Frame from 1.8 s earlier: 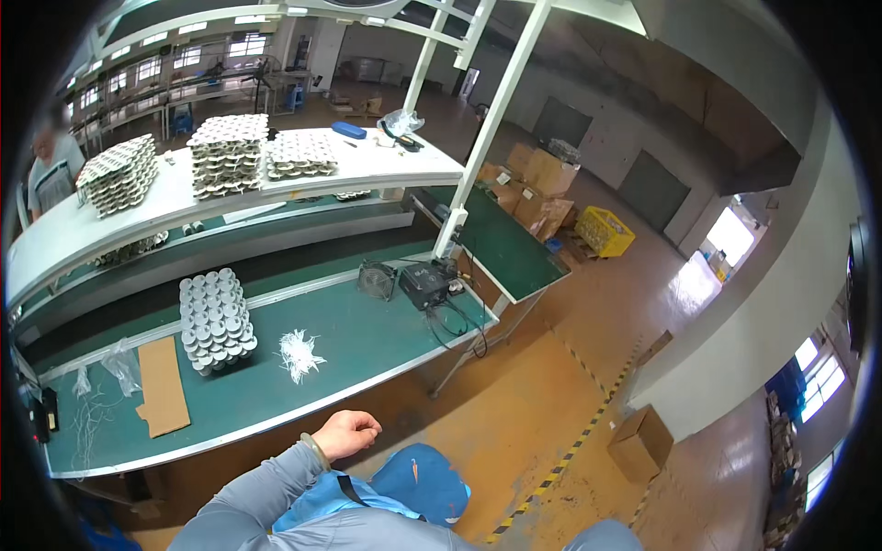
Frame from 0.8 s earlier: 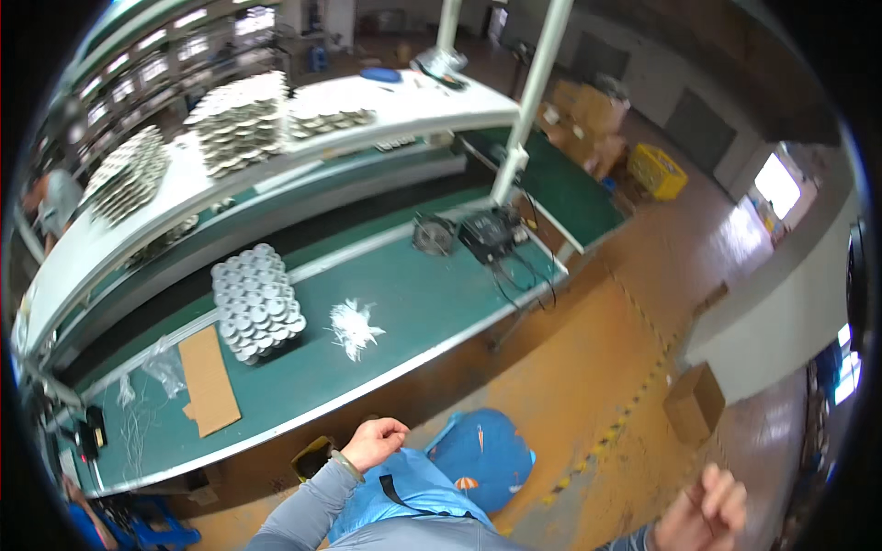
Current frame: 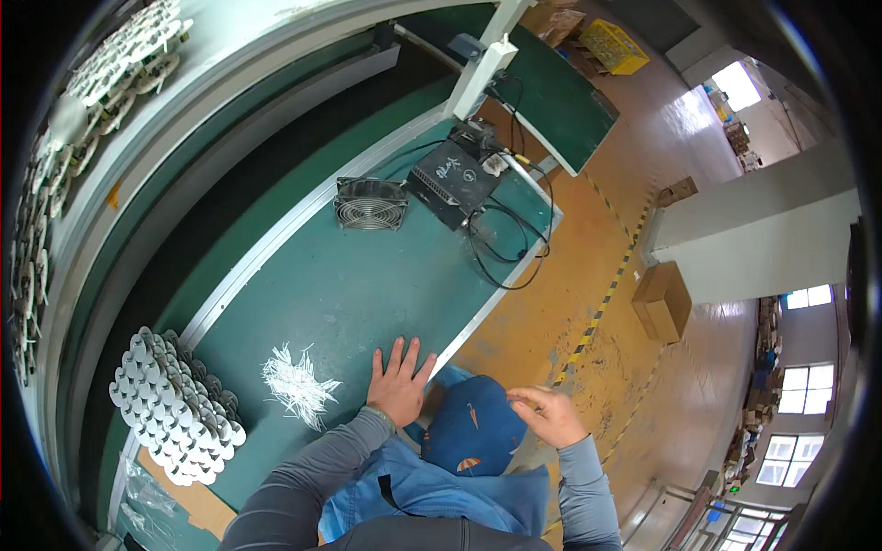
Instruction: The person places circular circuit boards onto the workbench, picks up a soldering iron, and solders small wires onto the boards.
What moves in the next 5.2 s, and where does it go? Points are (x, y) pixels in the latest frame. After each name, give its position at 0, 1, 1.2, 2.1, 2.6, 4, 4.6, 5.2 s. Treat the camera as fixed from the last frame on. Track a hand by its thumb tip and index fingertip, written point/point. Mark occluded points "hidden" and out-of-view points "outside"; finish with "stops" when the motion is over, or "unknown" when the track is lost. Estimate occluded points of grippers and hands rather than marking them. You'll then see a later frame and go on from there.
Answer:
blue cushioned stool: (471, 424) (438, 417) (432, 419) hidden hidden hidden hidden hidden
left hand: (418, 393)/(432, 357) (400, 408)/(403, 357) (402, 410)/(403, 358) (415, 393)/(420, 343) (413, 394)/(424, 353) (313, 420)/(313, 420) (317, 433)/(319, 429) (338, 456)/(338, 456)
right hand: (514, 407)/(512, 395) (465, 382)/(458, 390) (454, 380)/(451, 382) (421, 359)/(421, 351) (441, 342)/(440, 336) (376, 444)/(378, 440) (379, 437)/(384, 435) (362, 441)/(370, 436)

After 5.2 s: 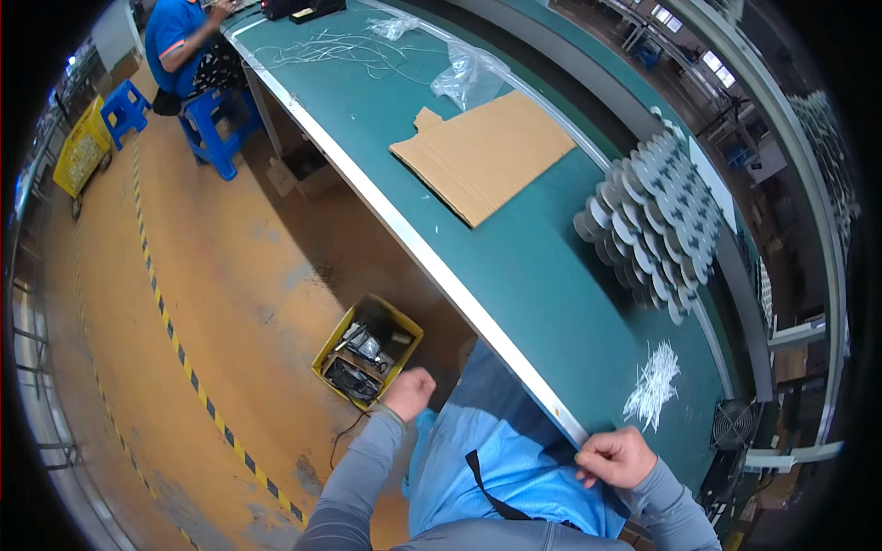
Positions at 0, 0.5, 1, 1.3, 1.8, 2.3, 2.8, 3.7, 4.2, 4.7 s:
soldering iron with yellow and black handle: (728, 506) (728, 506) (728, 506) (728, 506) (728, 506) (728, 506) (722, 508) outside (719, 488) (703, 465)
thin solder wire: (386, 410) (443, 489) (544, 515) (663, 521) (676, 495) (693, 511) (665, 479) (651, 468) (645, 490) (650, 477)
left hand: (433, 387)/(430, 385) (422, 498)/(428, 491) (223, 325)/(220, 321) (609, 511)/(636, 478) (630, 442)/(623, 443) (676, 513)/(679, 510) (660, 484)/(655, 488) (644, 477)/(641, 481) (642, 494)/(639, 496) (645, 487)/(648, 489)
right hand: (581, 460)/(582, 468) (471, 513)/(454, 486) (674, 546)/(667, 543) (667, 533)/(665, 528) (692, 537)/(690, 535) (701, 519)/(701, 520) (716, 521)/(718, 513) outside (697, 500)/(712, 485) (666, 482)/(689, 469)

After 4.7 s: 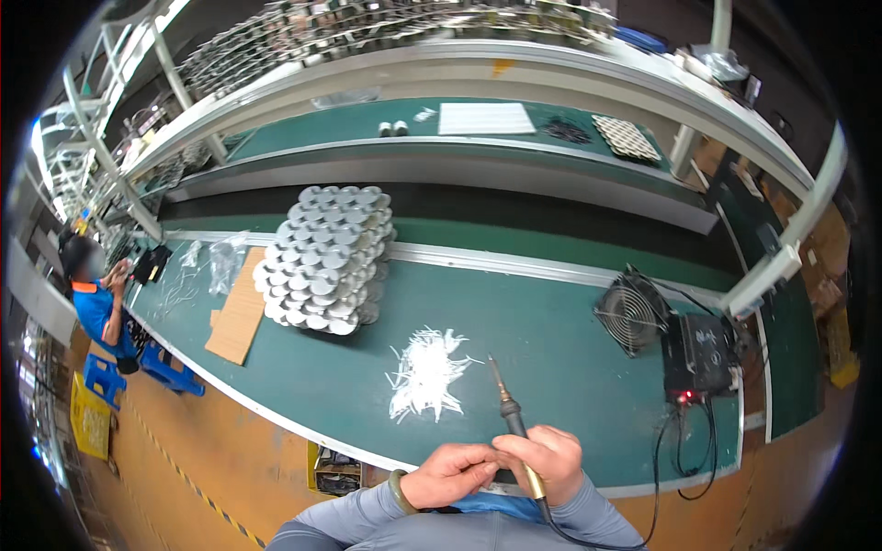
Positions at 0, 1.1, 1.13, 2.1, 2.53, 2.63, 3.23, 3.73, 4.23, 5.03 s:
soldering iron with yellow and black handle: (515, 424) (541, 368) (547, 368) (621, 408) (589, 411) (591, 412) (537, 381) (569, 369) (553, 361) (565, 378)
panel of circular circuit boards: (324, 241) (310, 218) (311, 212) (546, 416) (542, 413) (542, 413) (539, 404) stops
thin solder wire: (496, 457) hidden hidden (480, 344) (466, 365) (467, 408) (497, 447) (513, 436) (492, 446) (500, 446)
left hand: (493, 471)/(508, 468) (290, 262)/(297, 248) (283, 250)/(289, 237) (485, 376)/(482, 386) (446, 378)/(462, 379) (452, 405)/(465, 415) (485, 460)/(492, 461) (382, 485)/(391, 479) outside (358, 507)/(353, 499)
right hand: (498, 458)/(499, 438) (527, 409)/(543, 373) (528, 405)/(546, 373) (583, 435)/(595, 420) (551, 454)/(564, 427) (553, 451)/(566, 425) (509, 446)/(510, 423) (544, 424)/(551, 406) (533, 408)/(540, 396) (537, 426)/(544, 412)

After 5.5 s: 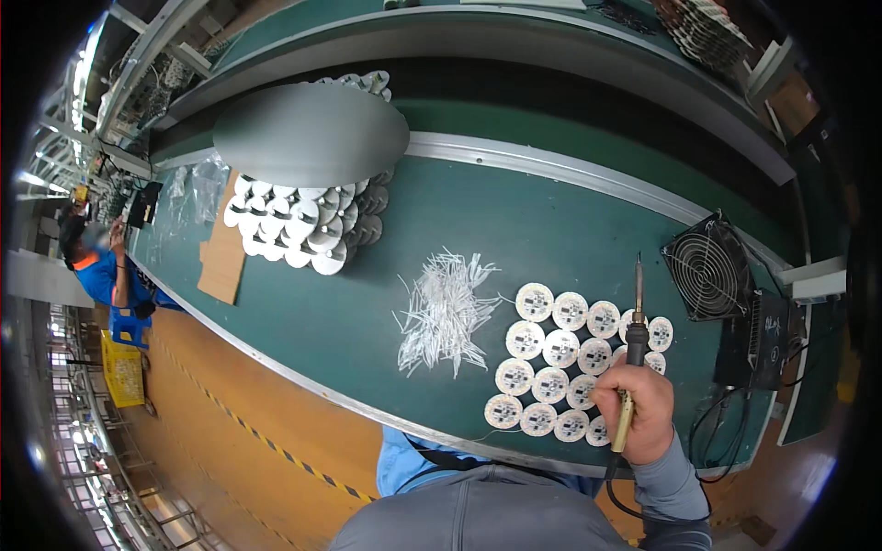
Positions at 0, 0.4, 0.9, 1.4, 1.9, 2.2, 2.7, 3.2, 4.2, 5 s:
soldering iron with yellow and black handle: (634, 354) (644, 378) (622, 364) (626, 381) (610, 399) (605, 397) (600, 373) (599, 382) (576, 352) (574, 352)
panel of circular circuit boards: (576, 368) (576, 368) (576, 368) (576, 368) (576, 368) (576, 368) (577, 371) (584, 381) (576, 390) (576, 390)
thin solder wire: (517, 431) (543, 445) (519, 422) (527, 434) (544, 427) (549, 429) (401, 326) (391, 326) (522, 367) (516, 371)
left hand: (356, 507)/(357, 494) (334, 528)/(341, 514) (349, 531)/(365, 522) (360, 528)/(366, 523) (524, 450)/(529, 432) (533, 439)/(543, 427) (386, 334)/(395, 317) (381, 334)/(382, 331) (509, 373)/(511, 369) (502, 382)/(502, 380)
right hand: (592, 394)/(604, 387) (599, 415)/(609, 411) (577, 406)/(578, 390) (583, 413)/(589, 406) (560, 419)/(569, 427) (552, 422)/(565, 419) (561, 402)/(566, 385) (563, 415)/(565, 395) (530, 379)/(542, 364) (527, 382)/(534, 365)

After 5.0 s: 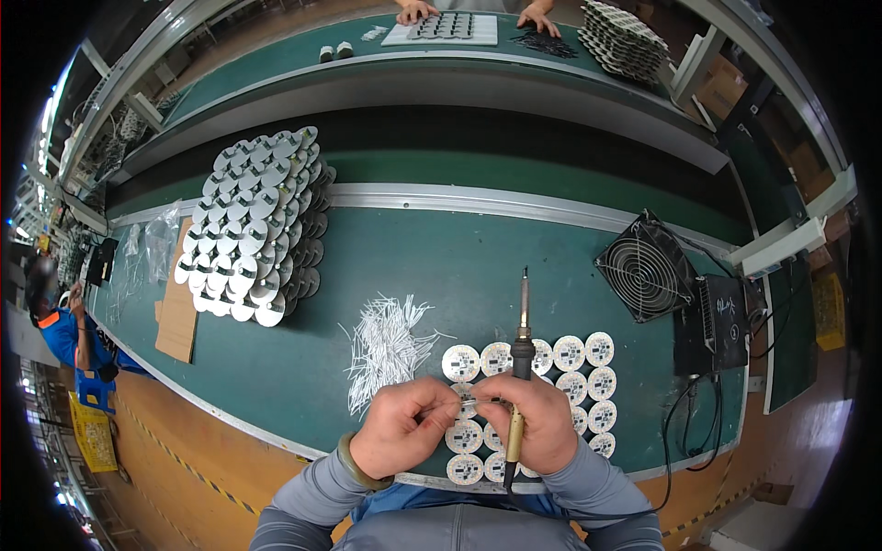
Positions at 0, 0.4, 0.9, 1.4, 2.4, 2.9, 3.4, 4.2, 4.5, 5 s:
soldering iron with yellow and black handle: (521, 372) (537, 370) (528, 413) (536, 400) (527, 414) (515, 425) (531, 404) (550, 390) (557, 389) (543, 364)
thin solder wire: (466, 399) (457, 384) (454, 369) (456, 371) hidden hidden (453, 368) (450, 333) hidden hidden
left hand: (454, 412)/(454, 410) (442, 389)/(441, 386) (441, 376)/(440, 372) (442, 376)/(442, 373) unknown
right hand: (478, 409)/(481, 390) (495, 402)/(499, 383) (503, 437)/(520, 403) (507, 433)/(524, 393) (505, 417)/(522, 401) (500, 424)/(512, 415) (516, 409)/(533, 394) (535, 402)/(553, 385) (537, 398)/(558, 379) (498, 387)/(506, 352)

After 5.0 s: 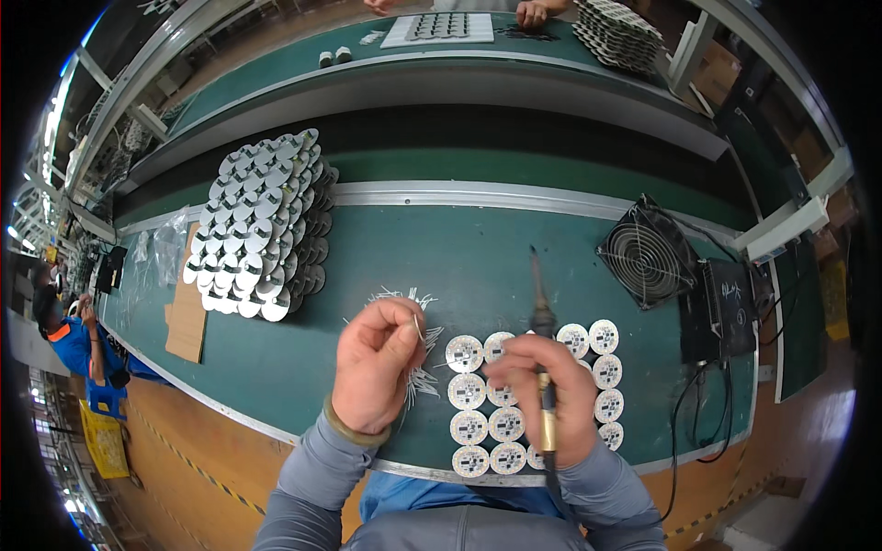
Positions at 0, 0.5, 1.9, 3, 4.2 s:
soldering iron with yellow and black handle: (544, 351) (488, 359) (526, 446) (531, 439) hidden
short white wire: (418, 328) (442, 380) (459, 396) (458, 397) hidden
left hand: (416, 329)/(410, 333) (426, 378)/(423, 374) (447, 402)/(444, 399) (447, 402)/(444, 398) (380, 367)/(378, 367)
right hand: (501, 376)/(507, 340) (458, 388)/(456, 356) (499, 475)/(514, 434) (515, 451)/(520, 426) unknown

